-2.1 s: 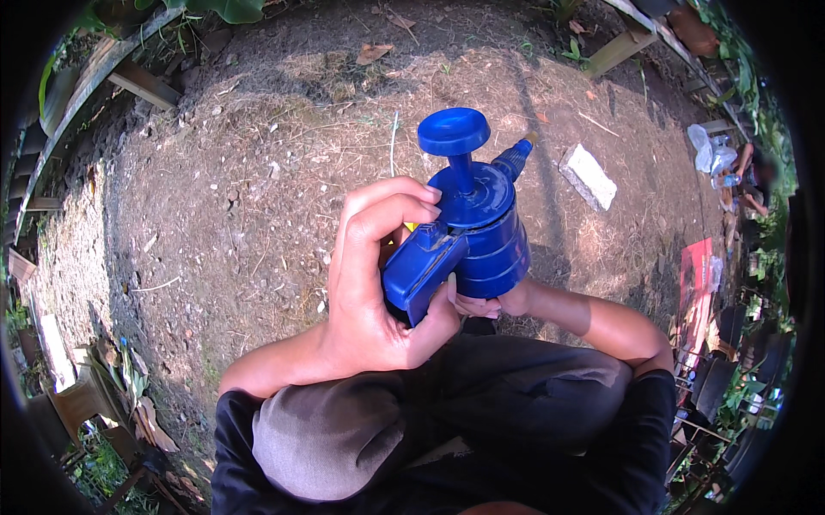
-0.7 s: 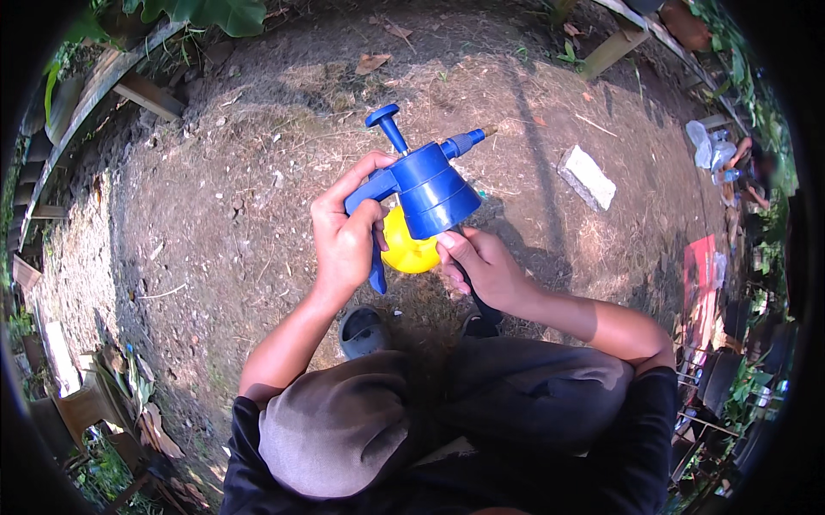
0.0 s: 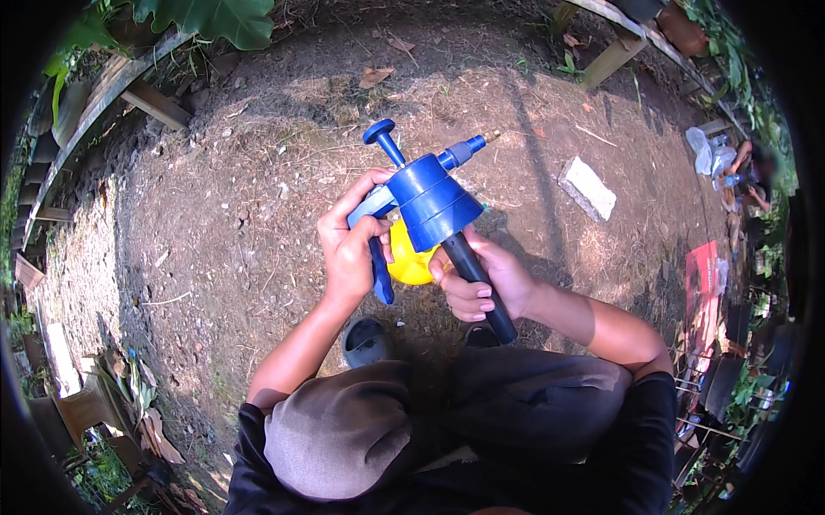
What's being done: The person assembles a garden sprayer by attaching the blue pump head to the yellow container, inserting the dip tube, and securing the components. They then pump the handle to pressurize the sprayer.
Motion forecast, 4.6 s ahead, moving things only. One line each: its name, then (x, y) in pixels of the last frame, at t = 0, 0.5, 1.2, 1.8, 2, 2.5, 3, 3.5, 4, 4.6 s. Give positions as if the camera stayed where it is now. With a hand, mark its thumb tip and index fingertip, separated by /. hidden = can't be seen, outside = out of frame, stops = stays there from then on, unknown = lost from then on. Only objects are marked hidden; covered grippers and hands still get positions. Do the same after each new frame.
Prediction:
blue sprayer pump head: (432, 202) (427, 198) (428, 207) (442, 199) (438, 201) (478, 265) (474, 337) (517, 347) (484, 335) (402, 160)
left hand: (375, 224)/(390, 179) (369, 225)/(382, 179) (375, 230)/(388, 185) (404, 216)/(387, 169) (416, 220)/(401, 186) (462, 272)/(455, 242) (454, 365)/(493, 314) (480, 375)/(528, 326) (456, 379)/(468, 328) (387, 184)/(375, 130)
right hand: (467, 227)/(437, 274) (437, 242)/(436, 243) (458, 234)/(450, 276) (452, 244)/(447, 252) (500, 206)/(492, 178) (458, 220)/(451, 200) (498, 366)/(522, 356) (549, 391)/(567, 379) (572, 370)/(615, 363) unknown

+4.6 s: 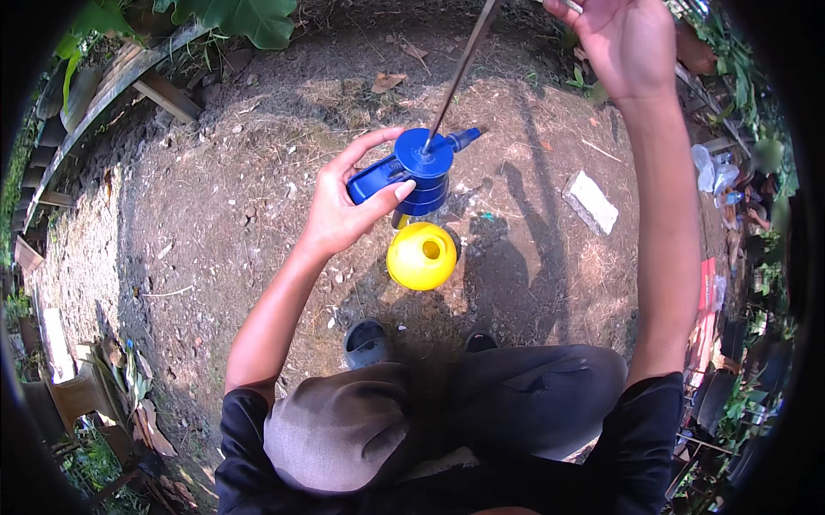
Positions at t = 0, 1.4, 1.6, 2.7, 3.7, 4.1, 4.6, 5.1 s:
blue sprayer pump head: (421, 170) (371, 157) (370, 165) (343, 201) (397, 207) (401, 214) (388, 207) (388, 207)
thin white dip tube: hidden (488, 192) (483, 189) (475, 228) (489, 244) (465, 234) (487, 240) (455, 254)
left hand: (406, 192)/(396, 139) (326, 160)/(336, 173) (322, 168)/(334, 181) (302, 207)/(314, 224) (362, 220)/(390, 225) (366, 222)/(394, 224) (356, 221)/(382, 221) (356, 221)/(382, 221)
right hand: outside (435, 122)/(434, 115) (448, 156)/(437, 136) (474, 239)/(478, 237) (471, 240)/(461, 244) (471, 230)/(471, 241) (470, 238)/(466, 249) (475, 247)/(480, 254)

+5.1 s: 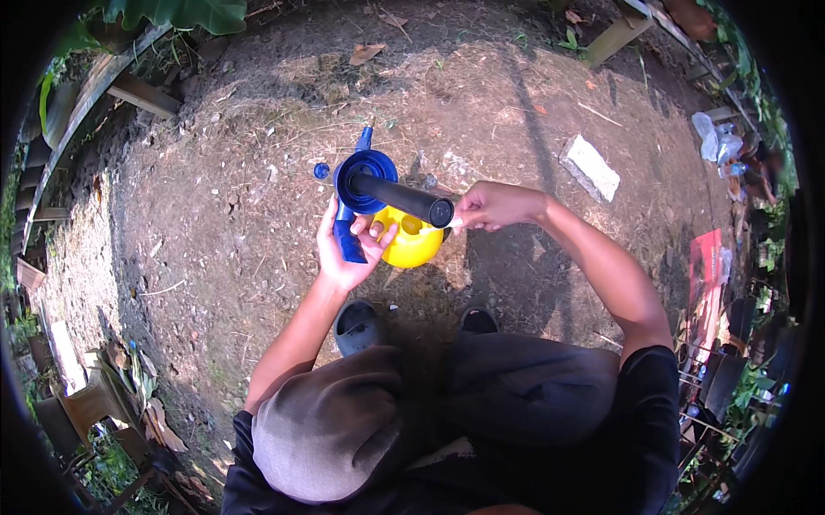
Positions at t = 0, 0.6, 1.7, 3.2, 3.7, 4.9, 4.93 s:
blue sprayer pump head: (365, 182) (373, 187) (339, 169) (341, 172) (342, 171) (315, 183) (314, 183)
thin white dip tube: (449, 227) (494, 218) (466, 231) (446, 136) (447, 139) (399, 182) (397, 169)
left hand: (333, 198)/(359, 197) (338, 204)/(368, 198) (307, 195)/(330, 204) (304, 197)/(334, 195) (303, 197)/(332, 197) (275, 199)/(302, 212) (274, 198)/(302, 212)
right hand: (466, 219)/(473, 226) (457, 208)/(456, 220) (449, 222)/(433, 208) (504, 129)/(515, 117) (495, 139)/(506, 124) (467, 181)/(455, 181) (467, 185)/(455, 186)

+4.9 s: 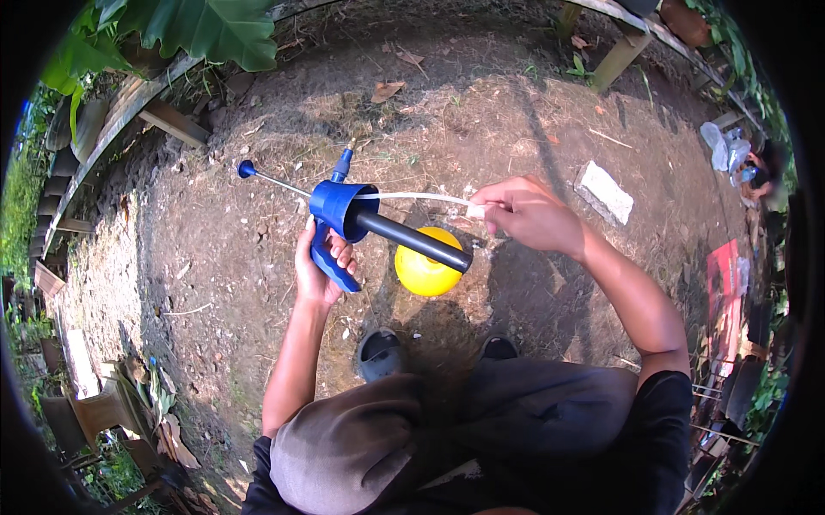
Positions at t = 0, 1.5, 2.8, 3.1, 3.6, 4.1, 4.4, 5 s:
blue sprayer pump head: (343, 209) (381, 226) (386, 221) (396, 230) (397, 221) (392, 215) (394, 217) (386, 205)
thin white dip tube: (420, 196) (435, 224) (437, 223) (502, 274) (508, 268) (518, 272) (440, 229) (430, 212)
left hand: (305, 221)/(331, 235) (336, 230)/(350, 191) (341, 222)/(350, 194) (348, 230)/(365, 204) (355, 227)/(361, 196) (353, 220)/(352, 195) (352, 220)/(364, 197) (345, 211)/(348, 190)
right hand: (484, 209)/(473, 210) (437, 236)/(439, 234) (431, 231)/(434, 231) (437, 222)/(437, 240) (442, 220)/(442, 231) (432, 221)/(438, 234) (439, 219)/(436, 234) (431, 215)/(429, 215)

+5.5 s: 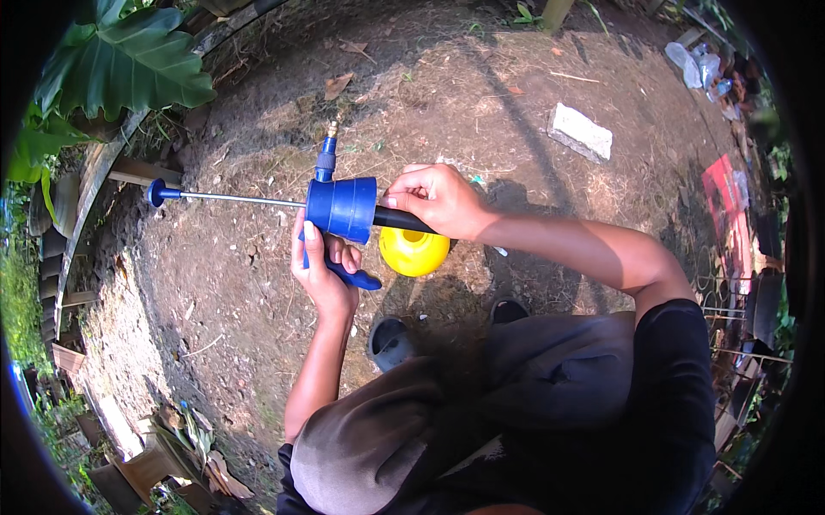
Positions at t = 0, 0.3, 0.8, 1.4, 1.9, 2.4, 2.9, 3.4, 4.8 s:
blue sprayer pump head: (342, 207) (344, 208) (331, 207) (349, 202) (342, 206) (344, 210) (445, 291) (426, 288) (490, 325)
thin white dip tube: (496, 248) (490, 251) (444, 232) (490, 241) (437, 227) (429, 228) (437, 348) (410, 349) hidden
left hand: (305, 225)/(308, 203) (303, 223)/(310, 200) (291, 223)/(312, 225) (308, 217)/(306, 191) (298, 219)/(299, 196) (299, 221)/(304, 196) (438, 289)/(433, 249) (430, 301)/(409, 266) (496, 333)/(454, 305)
right hand: (390, 204)/(389, 200) (383, 202)/(383, 200) (393, 210)/(384, 206) (391, 200)/(386, 204) (386, 208)/(382, 208) (387, 212)/(380, 212) outside (447, 209)/(396, 155) (446, 179)/(495, 176)

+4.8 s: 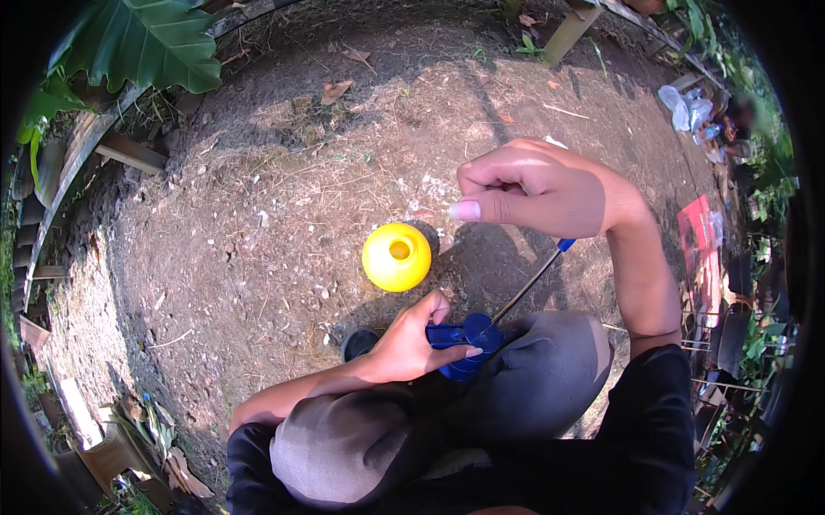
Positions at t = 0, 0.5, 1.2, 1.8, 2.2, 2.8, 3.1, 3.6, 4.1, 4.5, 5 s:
blue sprayer pump head: (469, 345) (459, 344) (366, 182) (381, 174) (389, 200) (408, 243) (393, 259) (368, 237) (360, 252) (413, 238) (399, 251)
left hand: (473, 352)/(436, 324) (460, 351)/(425, 320) (345, 177)/(323, 143) (355, 178)/(327, 130) (372, 215)/(348, 169) (395, 259)/(386, 219) (382, 272)/(378, 233) (365, 200)/(362, 170) (431, 258)/(432, 230) (397, 230)/(395, 200) (374, 273)/(388, 236)
right hand: (456, 212)/(497, 212) (437, 202)/(469, 209) (420, 201)/(390, 123) (433, 150)/(409, 116) (433, 185)/(414, 162) (449, 216)/(432, 203) (367, 227)/(358, 224) (359, 268)/(363, 251) (410, 234)/(385, 221) (370, 249)/(370, 233) (424, 264)/(404, 225)

